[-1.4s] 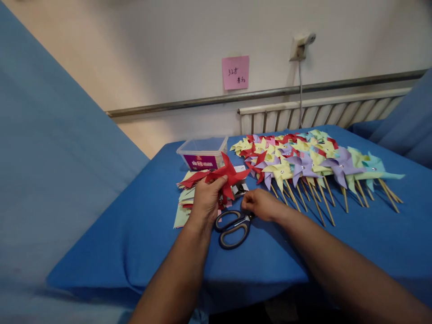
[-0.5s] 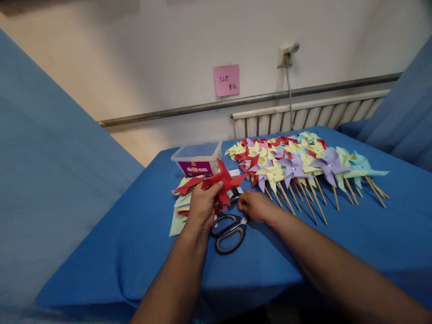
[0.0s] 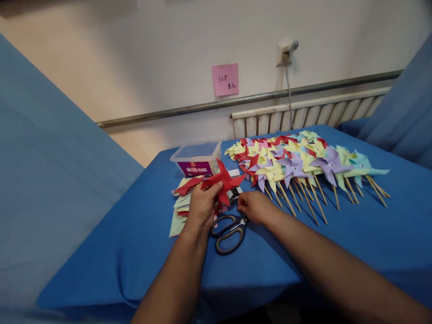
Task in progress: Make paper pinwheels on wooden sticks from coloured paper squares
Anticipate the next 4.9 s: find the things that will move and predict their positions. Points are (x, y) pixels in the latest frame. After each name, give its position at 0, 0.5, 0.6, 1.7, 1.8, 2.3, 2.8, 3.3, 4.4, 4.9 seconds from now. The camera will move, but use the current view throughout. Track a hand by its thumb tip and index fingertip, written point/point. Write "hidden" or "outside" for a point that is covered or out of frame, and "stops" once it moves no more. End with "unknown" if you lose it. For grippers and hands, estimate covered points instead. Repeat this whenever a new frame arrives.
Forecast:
red paper pinwheel: (223, 182) (224, 182) (224, 182) (227, 180) (226, 180) (225, 179) (235, 174) (239, 179) stops
left hand: (224, 183)/(219, 181) (225, 182)/(220, 182) (225, 182)/(220, 182) (229, 181)/(222, 180) (229, 181)/(222, 181) (227, 180)/(221, 181) (236, 176)/(233, 176) (243, 181)/(238, 179) stops
right hand: (240, 207)/(240, 208) (244, 208)/(243, 209) (244, 208)/(243, 208) (242, 205)/(239, 203) (242, 207)/(239, 204) (245, 206)/(241, 206) (246, 178)/(244, 180) (244, 181)/(243, 182) stops

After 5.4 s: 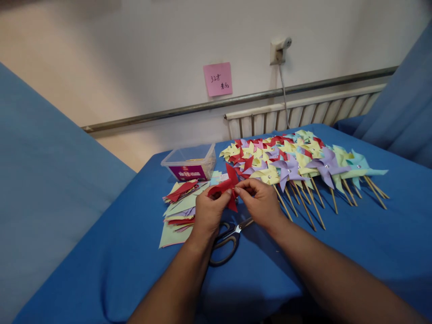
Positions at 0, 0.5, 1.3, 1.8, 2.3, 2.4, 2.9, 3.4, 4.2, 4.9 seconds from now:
red paper pinwheel: (231, 186) (231, 185) (234, 185) (236, 186) (236, 185) (235, 185) (232, 183) (219, 181) (204, 184) (174, 180)
left hand: (234, 190)/(230, 187) (233, 191)/(229, 188) (234, 192)/(230, 191) (236, 193)/(232, 190) (234, 190)/(230, 189) (235, 191)/(230, 189) (235, 192)/(231, 186) (225, 187)/(223, 185) (209, 181)/(206, 184) (176, 181)/(173, 182)
right hand: (238, 189)/(235, 190) (238, 190)/(235, 192) (235, 189)/(236, 177) (236, 189)/(238, 193) (235, 190)/(235, 192) (234, 189)/(236, 191) (239, 187)/(234, 187) (224, 202)/(220, 187) (234, 192)/(229, 192) (223, 211)/(219, 214)

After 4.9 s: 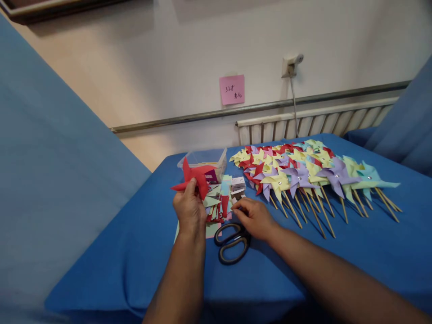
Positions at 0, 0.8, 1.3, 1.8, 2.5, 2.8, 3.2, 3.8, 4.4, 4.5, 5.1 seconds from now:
red paper pinwheel: (194, 179) (181, 182) (180, 182) (179, 183) (202, 180) (230, 167) (230, 174) (240, 174) stops
wooden stick: hidden hidden hidden hidden (257, 167) (260, 203) (249, 202) (252, 206) stops
left hand: (196, 179)/(192, 181) (181, 184)/(181, 184) (181, 183)/(181, 182) (180, 184)/(178, 184) (206, 180)/(205, 184) (233, 167)/(231, 170) (231, 174)/(227, 176) (241, 177)/(236, 181) stops

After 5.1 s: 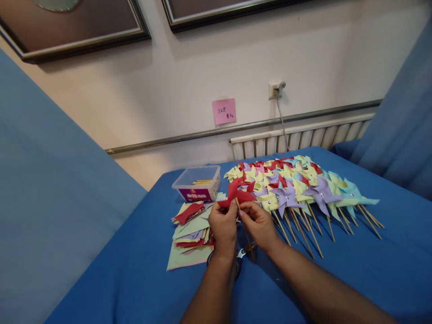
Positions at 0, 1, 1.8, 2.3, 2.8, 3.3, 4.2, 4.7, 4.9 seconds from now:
red paper pinwheel: (236, 197) (236, 196) (238, 196) (238, 197) (240, 197) (247, 199) stops
wooden stick: (245, 229) (247, 228) (249, 230) (249, 233) (247, 232) (247, 238) stops
left hand: (235, 201)/(231, 204) (236, 200)/(229, 201) (240, 201)/(232, 198) (242, 201)/(234, 200) (242, 201)/(236, 199) (251, 205)/(245, 199) (250, 205)/(244, 199) stops
right hand: (239, 212)/(237, 210) (239, 211)/(239, 210) (241, 208)/(243, 214) (240, 210)/(244, 215) (251, 201)/(252, 195) (249, 202)/(249, 203) stops

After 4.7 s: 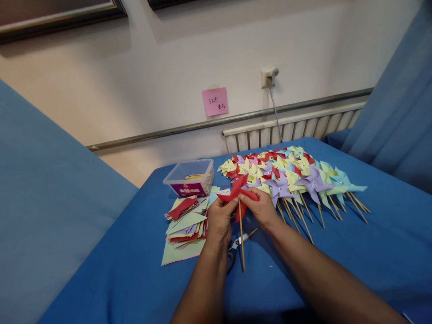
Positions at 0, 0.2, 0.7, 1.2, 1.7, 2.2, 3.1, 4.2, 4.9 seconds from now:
wooden stick: (242, 234) (239, 232) (240, 233) (244, 234) (247, 233) (247, 230) (246, 231) (253, 230) (250, 229)

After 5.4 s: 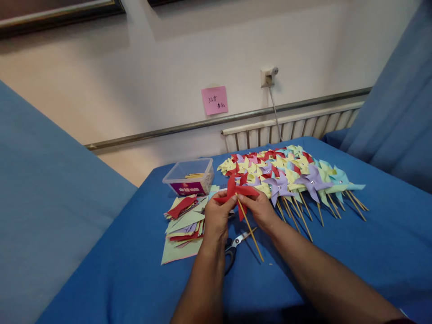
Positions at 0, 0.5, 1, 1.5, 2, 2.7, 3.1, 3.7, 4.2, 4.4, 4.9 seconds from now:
red paper pinwheel: (235, 193) (225, 191) (228, 184) (232, 182) (244, 195) (235, 217) (226, 214) (217, 206) (229, 204) (230, 195) (238, 190)
wooden stick: (250, 228) (244, 217) (243, 209) (247, 215) (253, 229) (243, 222) (242, 219) (243, 229) stops
small metal pin: hidden hidden hidden (232, 181) (243, 196) hidden hidden hidden (226, 202) (230, 193) hidden
left hand: (239, 195)/(232, 192) (229, 192)/(222, 190) (230, 193)/(225, 189) (222, 191)/(216, 187) (227, 190)/(224, 187) (233, 202)/(225, 190) (224, 193)/(215, 189) (211, 189)/(203, 189) (218, 191)/(213, 184) (208, 191)/(204, 187) (221, 189)/(223, 189)
right hand: (239, 196)/(236, 191) (232, 202)/(235, 199) (235, 196)/(241, 197) (238, 193)/(240, 197) (235, 200)/(236, 199) (231, 203)/(234, 202) (232, 205)/(235, 198) (226, 224)/(224, 202) (233, 201)/(232, 200) (240, 194)/(239, 193) (245, 191)/(245, 189)

